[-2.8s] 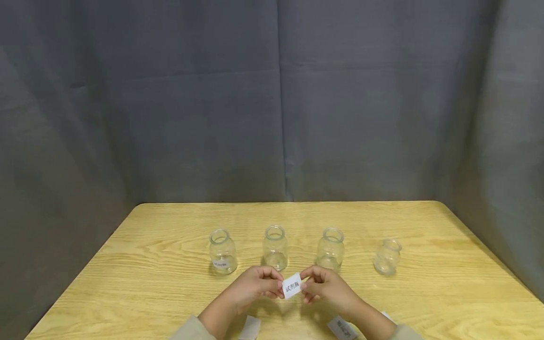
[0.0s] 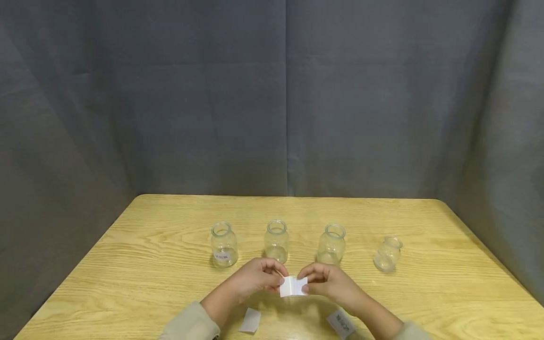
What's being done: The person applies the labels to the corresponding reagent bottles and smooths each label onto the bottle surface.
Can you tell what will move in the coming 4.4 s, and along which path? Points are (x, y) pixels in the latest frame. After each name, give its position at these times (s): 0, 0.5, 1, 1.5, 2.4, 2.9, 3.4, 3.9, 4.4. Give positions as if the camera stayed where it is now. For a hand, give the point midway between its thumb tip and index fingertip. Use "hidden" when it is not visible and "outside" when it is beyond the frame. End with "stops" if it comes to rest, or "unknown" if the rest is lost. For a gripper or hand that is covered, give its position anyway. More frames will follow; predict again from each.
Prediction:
white printed label: (300, 286) (298, 282) (304, 266) (298, 271) (289, 270) (283, 267) (281, 265) (278, 259) (278, 256)
blank white label backing paper: (286, 286) (281, 282) (283, 302) (283, 309) stops
left hand: (286, 272) (279, 269) (285, 276) (288, 268) (280, 265) (276, 262) (274, 260) (272, 254) (271, 252)
right hand: (300, 276) (305, 269) (306, 259) (298, 261) (295, 263) (290, 258) (289, 258) (287, 251) (286, 250)

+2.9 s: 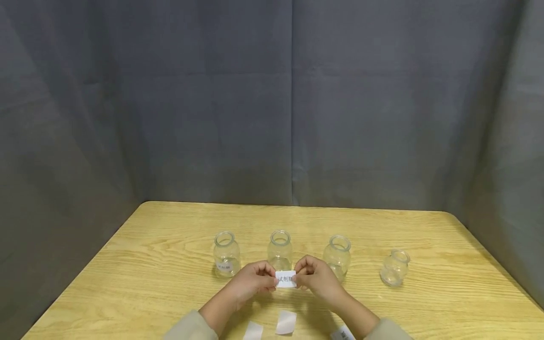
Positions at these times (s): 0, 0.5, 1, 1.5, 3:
white printed label: (286, 279) (284, 276) (281, 269) stops
left hand: (279, 273) (277, 271) (275, 265) (274, 262) (273, 256)
right hand: (293, 270) (292, 269) (291, 262) (290, 260) (287, 256)

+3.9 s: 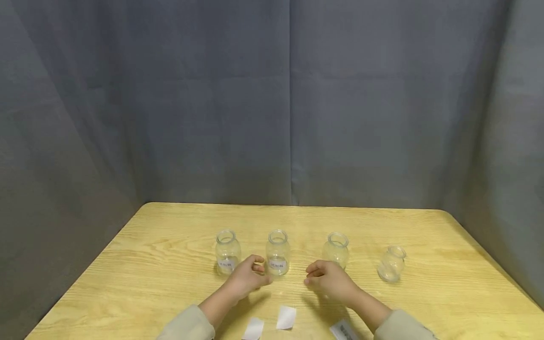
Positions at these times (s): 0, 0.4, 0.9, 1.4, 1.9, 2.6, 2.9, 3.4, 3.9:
left hand: (270, 265) (274, 277) (296, 289) (313, 299) (323, 302) (325, 304) (323, 303) (324, 300) (340, 302)
right hand: (304, 271) (319, 281) (333, 293) (338, 309) (339, 322) (350, 319) (349, 317) (350, 316) (352, 322)

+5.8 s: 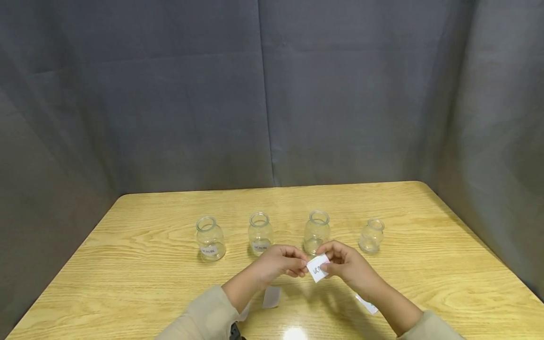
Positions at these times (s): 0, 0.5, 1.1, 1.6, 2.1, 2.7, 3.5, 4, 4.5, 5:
white printed label: (319, 267) (320, 275) (321, 278) (320, 274) (315, 269) (313, 264) (313, 270) (315, 273) (320, 278) (326, 282)
left hand: (306, 259) (308, 267) (310, 270) (309, 266) (306, 261) (305, 261) (312, 263) (307, 264) (304, 267) (309, 270)
right hand: (318, 256) (317, 262) (316, 264) (317, 262) (315, 256) (320, 259) (313, 264) (314, 264) (319, 268) (328, 272)

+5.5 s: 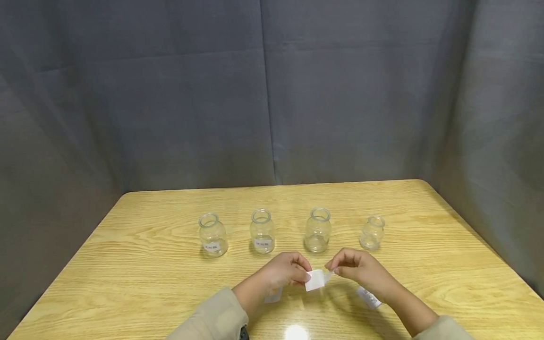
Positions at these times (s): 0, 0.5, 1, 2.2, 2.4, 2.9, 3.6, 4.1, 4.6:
white printed label: (329, 275) (338, 272) (331, 275) (321, 252) (320, 249) (319, 246) stops
blank white label backing paper: (314, 280) (316, 296) stops
left hand: (309, 268) (315, 272) (319, 266) (311, 246) (311, 245) (309, 242) (310, 238) (309, 234) (312, 233)
right hand: (330, 263) (335, 262) (328, 262) (325, 248) (325, 246) (325, 241) (324, 239) (325, 228) (324, 230)

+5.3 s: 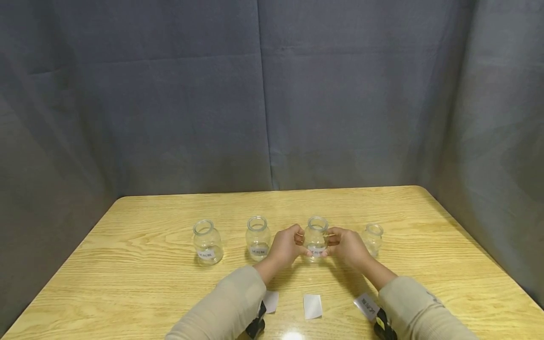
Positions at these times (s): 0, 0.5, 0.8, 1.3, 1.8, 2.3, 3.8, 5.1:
white printed label: (367, 306) (367, 306) (367, 306) (367, 306) (367, 306) (367, 306) (362, 302) (349, 265)
left hand: (308, 241) (308, 239) (307, 244) (310, 254) (324, 265) (341, 279) (351, 287) (341, 248)
right hand: (321, 238) (323, 238) (327, 242) (333, 251) (352, 264) (362, 284) (367, 296) (347, 254)

